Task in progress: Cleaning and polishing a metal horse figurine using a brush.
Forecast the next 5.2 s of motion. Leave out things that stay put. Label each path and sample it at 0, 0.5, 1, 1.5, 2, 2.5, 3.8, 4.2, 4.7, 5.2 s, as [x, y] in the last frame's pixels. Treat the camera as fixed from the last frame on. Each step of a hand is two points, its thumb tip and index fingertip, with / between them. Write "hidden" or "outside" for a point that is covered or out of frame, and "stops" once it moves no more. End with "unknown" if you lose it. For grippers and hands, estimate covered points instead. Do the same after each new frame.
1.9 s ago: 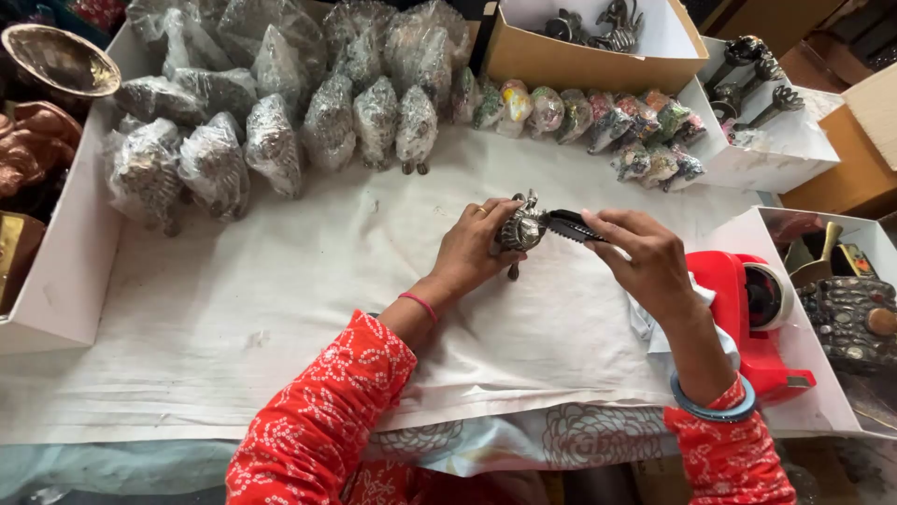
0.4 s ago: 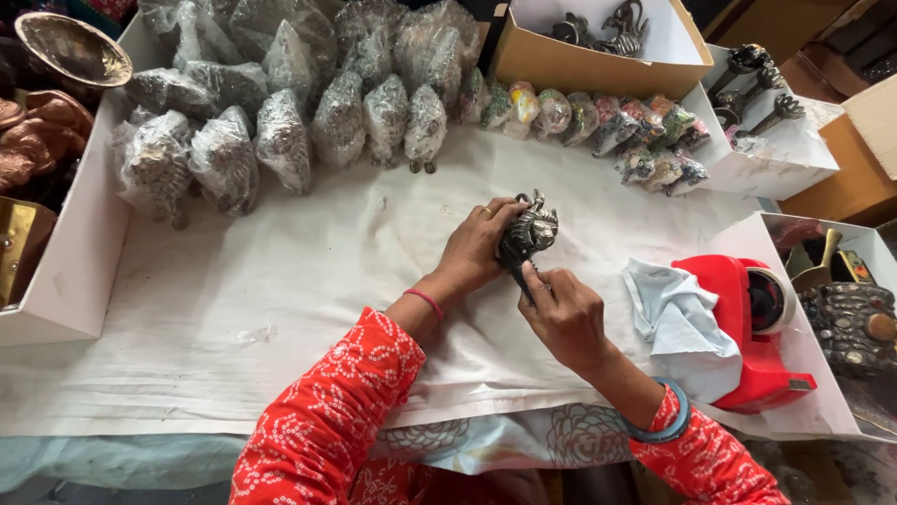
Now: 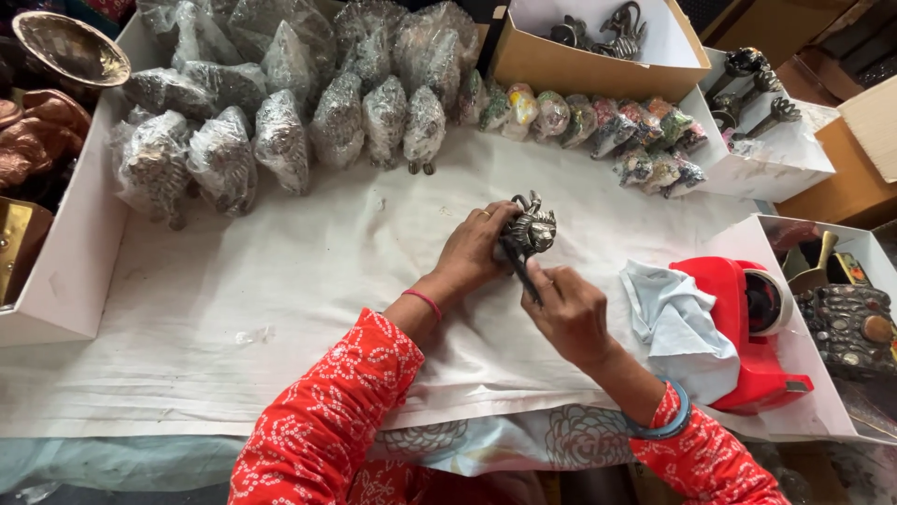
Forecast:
black hand brush: [520, 269] [565, 285] [541, 258] [543, 259] [532, 272] [574, 224] [565, 242] [554, 264] [535, 303] [571, 248]
right hand: [529, 288]/[529, 260] [567, 303]/[576, 278] [548, 276]/[549, 255] [554, 282]/[552, 252] [535, 298]/[542, 265] [585, 241]/[582, 206] [557, 258]/[581, 225] [544, 278]/[576, 240] [532, 326]/[549, 283] [562, 264]/[589, 227]

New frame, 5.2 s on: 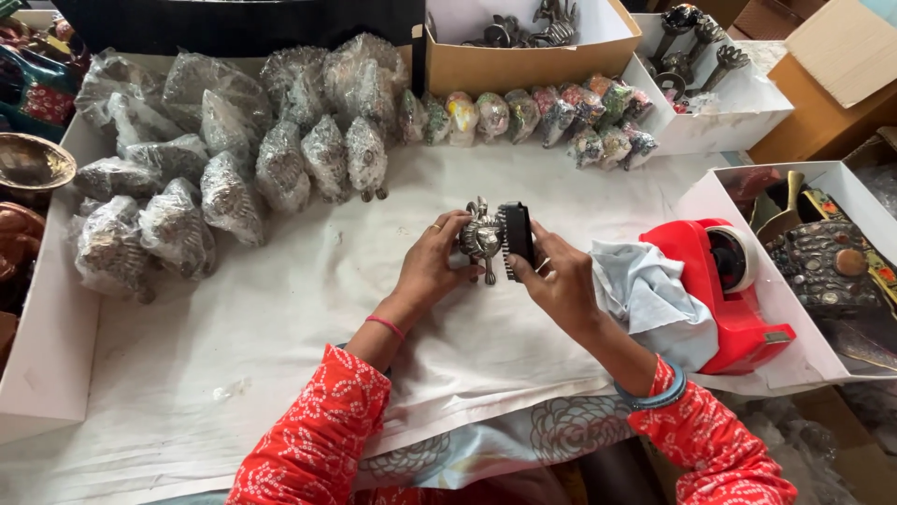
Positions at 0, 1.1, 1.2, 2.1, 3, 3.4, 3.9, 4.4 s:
metal horse figurine: [481, 237] [480, 238] [482, 239] [484, 238] [464, 226] [483, 238] [480, 242] [474, 235]
black hand brush: [516, 240] [482, 240] [492, 249] [525, 243] [516, 245] stops
left hand: [480, 274]/[470, 221] [480, 275]/[469, 221] [479, 276]/[472, 223] [482, 275]/[471, 219] [474, 241]/[461, 205] [491, 265]/[485, 219] [495, 266]/[485, 218] [489, 254]/[468, 216]
right hand: [511, 257]/[529, 216] [507, 249]/[483, 223] [521, 256]/[495, 230] [526, 256]/[534, 242] [516, 266]/[532, 232] [517, 268]/[523, 238] [526, 270]/[525, 234] [514, 271]/[523, 239]

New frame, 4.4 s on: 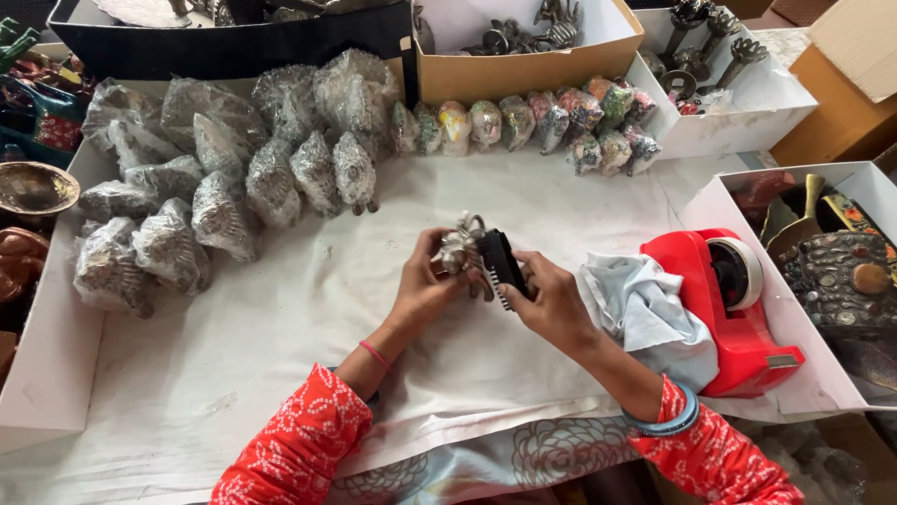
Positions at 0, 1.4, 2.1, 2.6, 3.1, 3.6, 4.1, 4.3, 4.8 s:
black hand brush: [503, 268] [506, 253] [516, 253] [506, 260] [499, 268] [486, 253] [499, 256] [489, 250] [486, 262]
left hand: [477, 272]/[456, 233] [477, 274]/[461, 236] [450, 251]/[437, 229] [450, 245]/[442, 230] [427, 232]/[442, 233] [457, 250]/[451, 231] [470, 274]/[452, 224] [469, 271]/[451, 223] [473, 275]/[453, 230]
right hand: [503, 288]/[513, 256] [507, 275]/[511, 240] [512, 267]/[520, 238] [507, 267]/[511, 246] [509, 290]/[503, 257] [491, 277]/[492, 239] [509, 283]/[507, 243] [496, 275]/[496, 236] [493, 282]/[490, 247]

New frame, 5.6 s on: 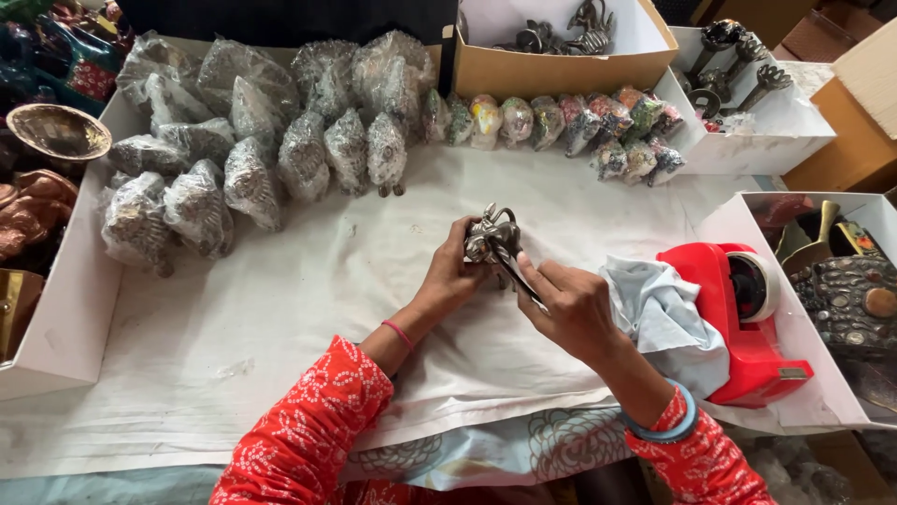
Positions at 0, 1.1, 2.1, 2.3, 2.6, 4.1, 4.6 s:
black hand brush: [516, 272] [520, 253] [544, 260] [521, 260] [519, 263] [538, 253] [534, 260]
left hand: [498, 266]/[484, 222] [499, 265]/[485, 217] [478, 232]/[473, 222] [480, 233]/[476, 221] [475, 233]/[476, 219] [502, 262]/[499, 221] [501, 262]/[497, 226]
right hand: [524, 290]/[519, 255] [524, 277]/[528, 234] [553, 285]/[547, 248] [539, 275]/[527, 244] [527, 286]/[531, 254] [536, 277]/[551, 250] [533, 282]/[546, 256]

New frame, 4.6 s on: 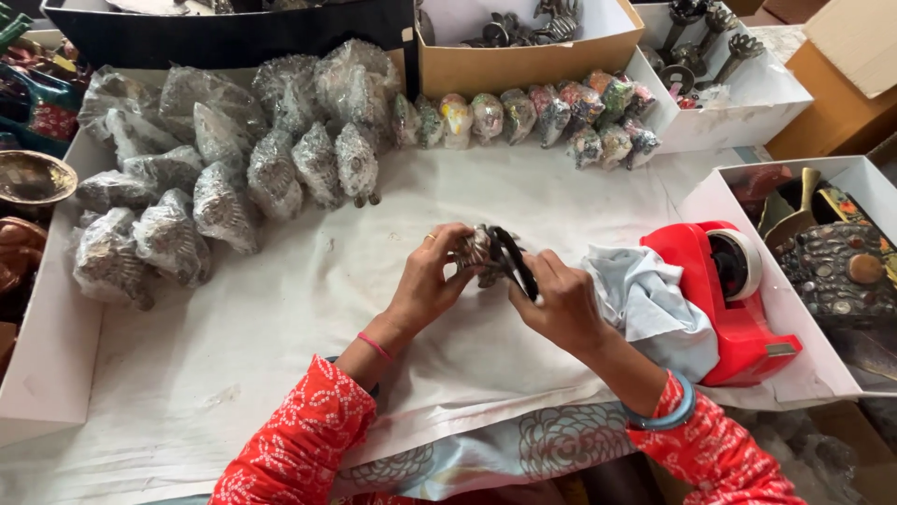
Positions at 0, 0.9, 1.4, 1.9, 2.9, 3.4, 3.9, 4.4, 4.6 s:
black hand brush: [512, 262] [494, 231] [497, 251] [516, 260] [501, 234] [480, 245] [475, 252] [498, 235] [499, 232]
right hand: [513, 284]/[523, 257] [495, 242]/[500, 212] [494, 273]/[501, 229] [525, 284]/[530, 235] [523, 241]/[505, 216] [500, 236]/[485, 221] [498, 249]/[480, 227] [512, 235]/[501, 214] [512, 236]/[499, 212]

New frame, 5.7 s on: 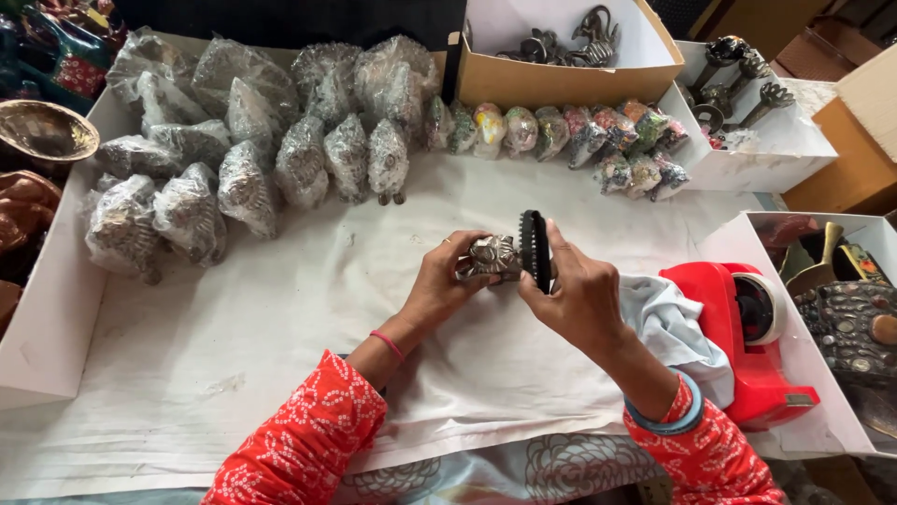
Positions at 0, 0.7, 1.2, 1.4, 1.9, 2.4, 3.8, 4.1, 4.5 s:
metal horse figurine: [492, 258] [490, 256] [495, 254] [495, 257] [499, 256] [498, 260] [511, 260] [503, 256] [496, 249]
black hand brush: [534, 250] [526, 279] [530, 283] [556, 289] [509, 234] [540, 232] [543, 231] [539, 253] [533, 248]
left hand: [497, 279]/[492, 238] [497, 277]/[489, 234] [496, 275]/[489, 236] [496, 279]/[489, 237] [495, 278]/[488, 237] [496, 281]/[490, 237] [503, 271]/[494, 230] [490, 270]/[490, 231] [486, 262]/[484, 220]
right hand: [527, 273]/[551, 219] [530, 292]/[528, 254] [545, 301]/[534, 265] [562, 307]/[554, 265] [534, 252]/[514, 212] [553, 242]/[552, 211] [557, 247]/[555, 215] [551, 271]/[547, 246] [551, 261]/[551, 234]

